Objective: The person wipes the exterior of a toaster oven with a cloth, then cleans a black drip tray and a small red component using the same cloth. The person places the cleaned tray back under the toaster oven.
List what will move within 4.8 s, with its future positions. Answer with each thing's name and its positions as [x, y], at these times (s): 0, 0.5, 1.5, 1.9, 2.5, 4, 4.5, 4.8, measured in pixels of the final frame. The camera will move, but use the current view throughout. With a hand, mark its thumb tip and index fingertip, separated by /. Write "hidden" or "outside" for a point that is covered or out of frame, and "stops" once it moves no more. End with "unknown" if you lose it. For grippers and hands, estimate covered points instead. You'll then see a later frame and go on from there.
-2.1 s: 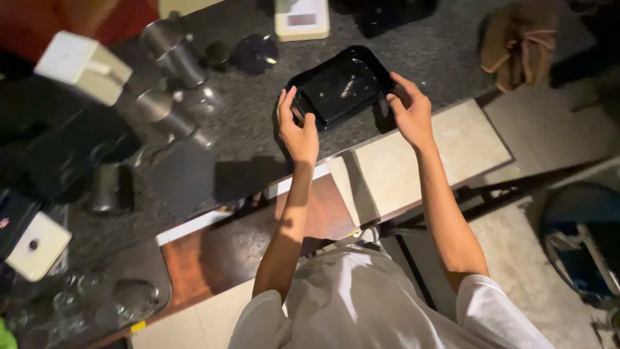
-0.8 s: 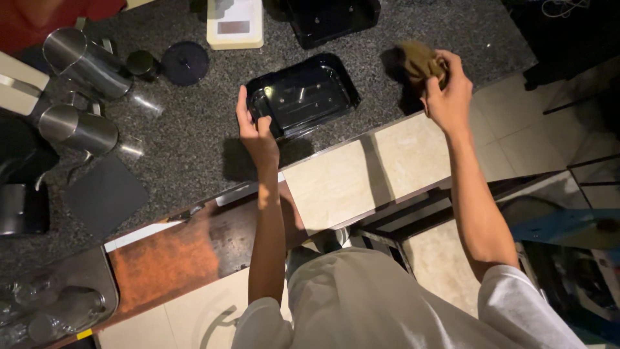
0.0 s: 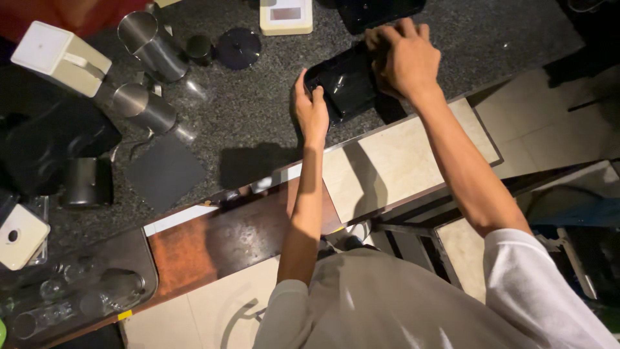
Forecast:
brown cloth: [389, 60] [396, 62] [397, 91] [377, 64] [390, 73] [387, 70] [398, 70] [377, 49]
right hand: [386, 57]/[381, 36] [376, 62]/[380, 54] [393, 85]/[398, 75] [372, 47]/[379, 43] [380, 75]/[382, 54] [382, 76]/[394, 61] [401, 68]/[402, 50] [380, 44]/[381, 25]

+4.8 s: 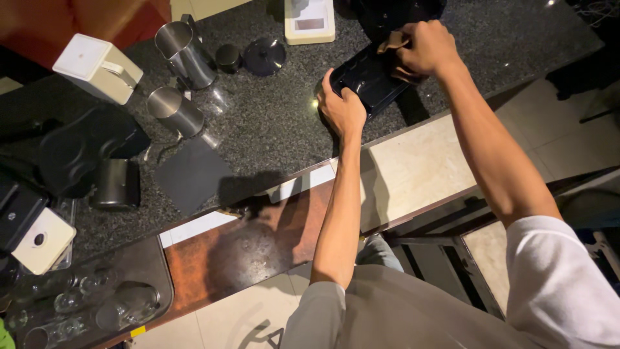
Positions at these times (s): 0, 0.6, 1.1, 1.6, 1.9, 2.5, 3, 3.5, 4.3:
brown cloth: [403, 54] [400, 62] [420, 91] [423, 57] [378, 59] [361, 71] [348, 90] [364, 109] [355, 94]
left hand: [343, 90]/[330, 68] [340, 90]/[326, 70] [340, 89]/[326, 70] [344, 87]/[330, 69] [338, 84]/[328, 69] [335, 83]/[331, 64] [328, 86]/[331, 65] stops
right hand: [404, 51]/[403, 34] [393, 62]/[398, 51] [418, 98]/[420, 72] [429, 53]/[426, 30] [377, 58]/[384, 39] [365, 81]/[367, 69] [346, 99]/[347, 89] [364, 124]/[358, 113] [342, 104]/[340, 88]

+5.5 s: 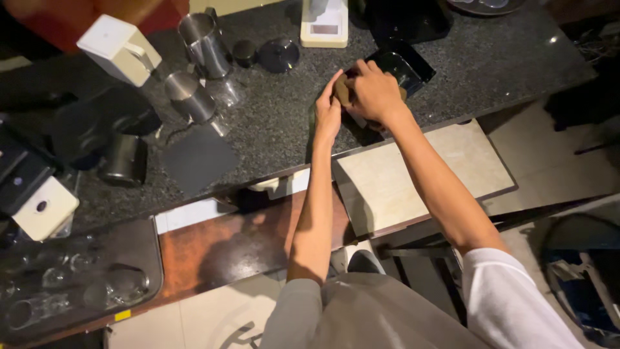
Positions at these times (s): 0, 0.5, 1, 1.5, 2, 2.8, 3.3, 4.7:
brown cloth: [357, 97] [377, 113] [363, 93] [379, 112] [366, 95] [383, 114] [364, 94] [417, 53]
right hand: [351, 103]/[348, 89] [380, 129]/[369, 115] [349, 106]/[350, 90] [382, 130]/[373, 118] [356, 106]/[355, 93] [380, 123]/[372, 116] [349, 106]/[353, 93] [374, 55]/[391, 52]

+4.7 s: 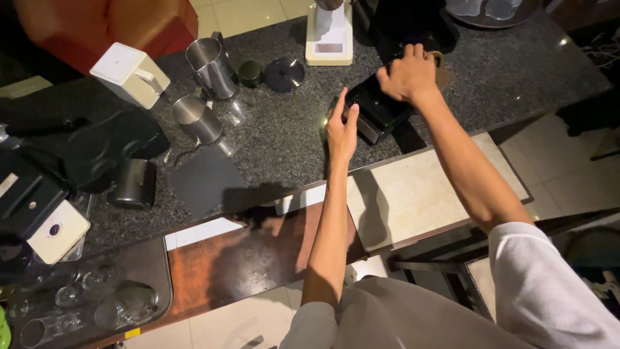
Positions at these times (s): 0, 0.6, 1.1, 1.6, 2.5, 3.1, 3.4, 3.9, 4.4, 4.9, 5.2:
brown cloth: [426, 72] [409, 90] [386, 86] [379, 96] [397, 77] [371, 107] [379, 89] [397, 69] [384, 109] [392, 98] [404, 86]
right hand: [382, 74]/[399, 70] [365, 103]/[371, 92] [380, 94]/[380, 81] [372, 100]/[373, 87] [391, 82]/[398, 66] [366, 120]/[363, 110] [376, 92]/[376, 81] [393, 70]/[397, 61] [391, 118]/[383, 105] [397, 103]/[394, 89] [407, 80]/[406, 68]

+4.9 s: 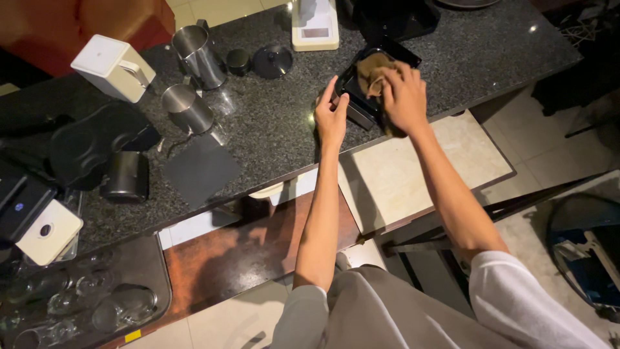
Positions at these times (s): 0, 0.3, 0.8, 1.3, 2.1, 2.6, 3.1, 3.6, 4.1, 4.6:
brown cloth: [380, 80] [390, 69] [367, 89] [370, 104] [370, 105] [374, 109] [359, 93] [360, 93] [372, 105] [359, 89]
right hand: [385, 84]/[381, 71] [393, 62]/[391, 51] [370, 100]/[364, 87] [368, 118]/[363, 109] [357, 119]/[358, 110] [365, 120]/[367, 113] [339, 94]/[350, 99] [347, 104]/[350, 100] [365, 114]/[370, 109] [341, 92]/[343, 88]

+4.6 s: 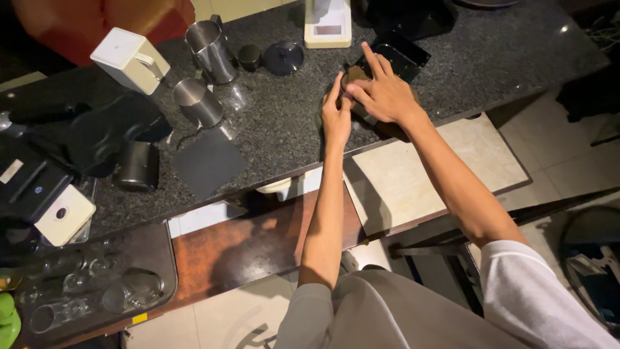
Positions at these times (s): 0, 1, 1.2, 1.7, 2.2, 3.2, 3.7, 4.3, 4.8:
black drip tray: [386, 78] [384, 77] [384, 79] [385, 81] [381, 80] [385, 81] [382, 82] [385, 88] [391, 91]
brown cloth: [369, 89] [373, 73] [368, 76] [372, 77] [385, 55] [370, 98] [382, 59] [389, 68] [376, 98]
right hand: [350, 92]/[353, 88] [366, 66]/[368, 56] [363, 79]/[364, 68] [368, 75]/[366, 66] [381, 50]/[386, 41] [363, 104]/[357, 94] [387, 57]/[385, 48] [395, 70]/[381, 52] [375, 99]/[375, 83]

